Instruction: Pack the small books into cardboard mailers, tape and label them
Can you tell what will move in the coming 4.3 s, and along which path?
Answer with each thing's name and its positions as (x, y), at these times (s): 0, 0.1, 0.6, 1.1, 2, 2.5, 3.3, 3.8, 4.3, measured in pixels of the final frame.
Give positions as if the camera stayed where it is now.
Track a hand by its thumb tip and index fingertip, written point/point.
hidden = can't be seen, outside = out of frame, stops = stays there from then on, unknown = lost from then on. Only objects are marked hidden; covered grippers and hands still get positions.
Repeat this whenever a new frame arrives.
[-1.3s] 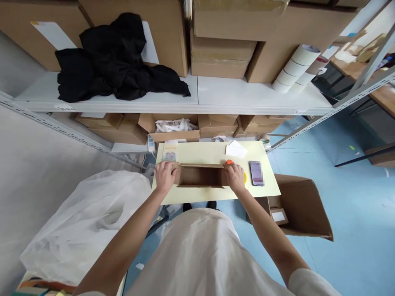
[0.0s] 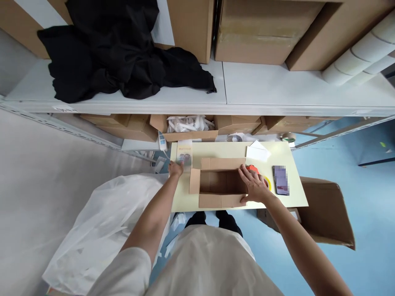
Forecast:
blue and orange tape dispenser with yellow tape: (259, 177) (259, 177) (259, 177) (259, 177) (259, 177) (259, 177) (257, 177) (256, 170) (238, 171)
small pale illustrated book: (184, 155) (184, 155) (182, 159) (241, 193) (241, 216) (241, 216) hidden hidden hidden
left hand: (184, 161)/(177, 161) (184, 161)/(177, 160) (173, 168)/(173, 165) (215, 180)/(219, 176) (206, 197)/(207, 187) (204, 184)/(196, 176) (222, 193)/(221, 175) (223, 195)/(221, 177) (225, 195)/(221, 177)
right hand: (241, 200)/(239, 169) (241, 200)/(239, 170) (241, 200)/(239, 169) (240, 202)/(248, 167) (245, 198)/(240, 185) unknown

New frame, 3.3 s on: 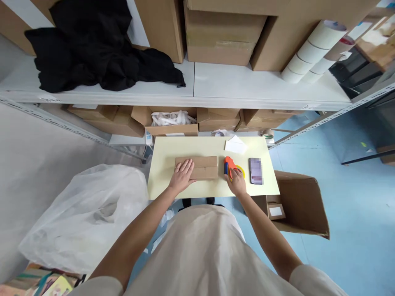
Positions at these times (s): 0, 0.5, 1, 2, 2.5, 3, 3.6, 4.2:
blue and orange tape dispenser with yellow tape: (233, 169) (233, 162) (210, 160) (218, 162) (215, 165) (214, 164) (241, 165) (237, 168)
left hand: (195, 180)/(195, 163) (196, 182)/(195, 166) (197, 181)/(195, 165) (171, 164)/(172, 167) (174, 168)/(175, 170) (184, 181)/(178, 158) (186, 181)/(189, 157) (221, 176)/(223, 160)
right hand: (223, 175)/(226, 166) (236, 167)/(236, 168) (208, 153)/(217, 159) (214, 158)/(223, 163) (213, 160)/(221, 165) (212, 160)/(221, 165) (238, 160)/(248, 164) (238, 163)/(246, 168)

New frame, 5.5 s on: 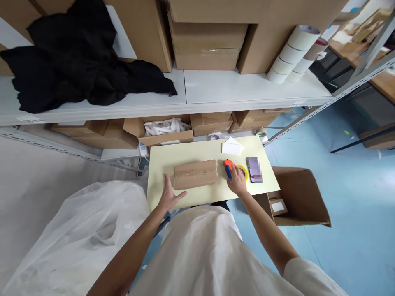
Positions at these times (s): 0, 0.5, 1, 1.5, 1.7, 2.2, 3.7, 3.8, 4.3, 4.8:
small brown cardboard mailer box: (195, 174) (197, 170) (195, 174) (195, 172) (194, 171) (199, 169) (204, 172) (202, 173) (202, 175) (196, 177)
blue and orange tape dispenser with yellow tape: (235, 170) (235, 171) (235, 171) (235, 171) (233, 170) (235, 170) (234, 194) (232, 195) (226, 197) (220, 198)
left hand: (186, 191)/(169, 173) (179, 171)/(175, 167) (181, 177)/(181, 174) (180, 175)/(173, 165) (184, 171)/(179, 160) (213, 165)/(213, 158) (213, 168)/(211, 166) (213, 169)/(209, 166) (213, 178)/(219, 172) (202, 181)/(208, 175)
right hand: (227, 180)/(230, 167) (215, 165)/(215, 163) (212, 170)/(211, 170) (215, 170)/(215, 169) (223, 173)/(225, 169) (229, 177)/(232, 175) (231, 190)/(225, 192) (229, 190)/(223, 194) (224, 191)/(219, 197) (219, 193)/(213, 192)

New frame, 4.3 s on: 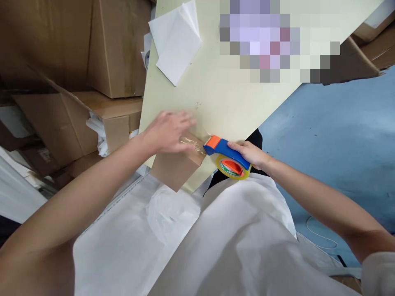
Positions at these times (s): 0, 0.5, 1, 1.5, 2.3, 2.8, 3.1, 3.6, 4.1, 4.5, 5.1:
small brown cardboard mailer box: (177, 162) (177, 163) (168, 155) (172, 158) (169, 147) (155, 155) (155, 155) (161, 154) (160, 152) (162, 153) (155, 164)
blue and orange tape dispenser with yellow tape: (229, 158) (223, 164) (192, 123) (192, 126) (211, 138) (191, 127) (223, 156) (173, 123) (218, 150) (211, 145) (188, 132)
left hand: (193, 149)/(198, 123) (185, 164)/(191, 140) (177, 138)/(164, 112) (174, 139)/(159, 115) (147, 142)/(128, 140) (165, 148)/(139, 132) (165, 148)/(137, 132) (165, 150)/(140, 134) (168, 148)/(138, 132) (160, 156)/(136, 152) (176, 151)/(148, 135)
right hand: (227, 142)/(226, 154) (222, 150)/(215, 153) (185, 97)/(188, 104) (203, 135)/(190, 106) (222, 145)/(205, 119) (202, 133)/(183, 111) (231, 165)/(216, 139) (181, 127)/(165, 108) (229, 158)/(209, 136) (219, 152)/(204, 129) (200, 137)/(179, 120)

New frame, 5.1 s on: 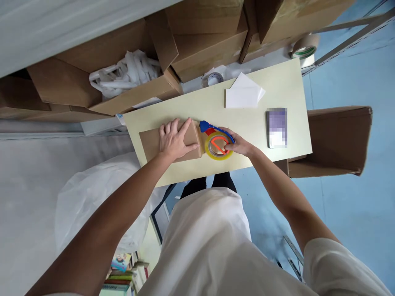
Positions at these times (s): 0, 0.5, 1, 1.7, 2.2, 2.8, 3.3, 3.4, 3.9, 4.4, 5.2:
small brown cardboard mailer box: (172, 142) (173, 149) (172, 148) (177, 148) (183, 148) (184, 146) (185, 142) (186, 143) (191, 142) (187, 146) (187, 147)
blue and orange tape dispenser with yellow tape: (218, 141) (227, 136) (233, 130) (286, 70) hidden hidden hidden hidden hidden hidden hidden
left hand: (197, 146)/(188, 120) (199, 161)/(199, 135) (199, 160)/(199, 134) (169, 159)/(156, 143) (170, 162)/(152, 147) (177, 175)/(166, 159) (153, 158)/(161, 159) (156, 155)/(163, 159) (162, 155)/(165, 151) (185, 141)/(179, 128) (231, 106)/(230, 99)
right hand: (226, 151)/(217, 131) (228, 130)/(214, 127) unknown

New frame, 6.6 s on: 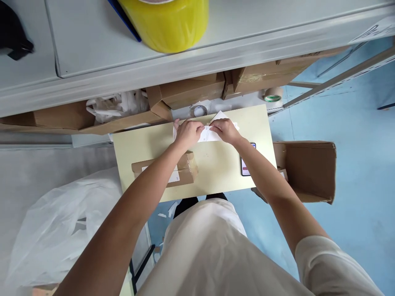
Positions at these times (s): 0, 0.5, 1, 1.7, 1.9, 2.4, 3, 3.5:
white shipping label: (207, 134) (188, 128) (181, 156) (135, 216) (135, 222) (137, 230) (114, 227) (118, 217)
left hand: (201, 127)/(202, 130) (188, 121)/(189, 121) (168, 168)/(168, 156) outside/(92, 276) outside/(90, 282) outside/(94, 290) outside outside/(94, 291)
right hand: (211, 127)/(209, 129) (221, 127)/(215, 115) (187, 160)/(189, 143) (106, 283)/(86, 285) (101, 291)/(78, 295) outside outside (88, 295)/(97, 283)

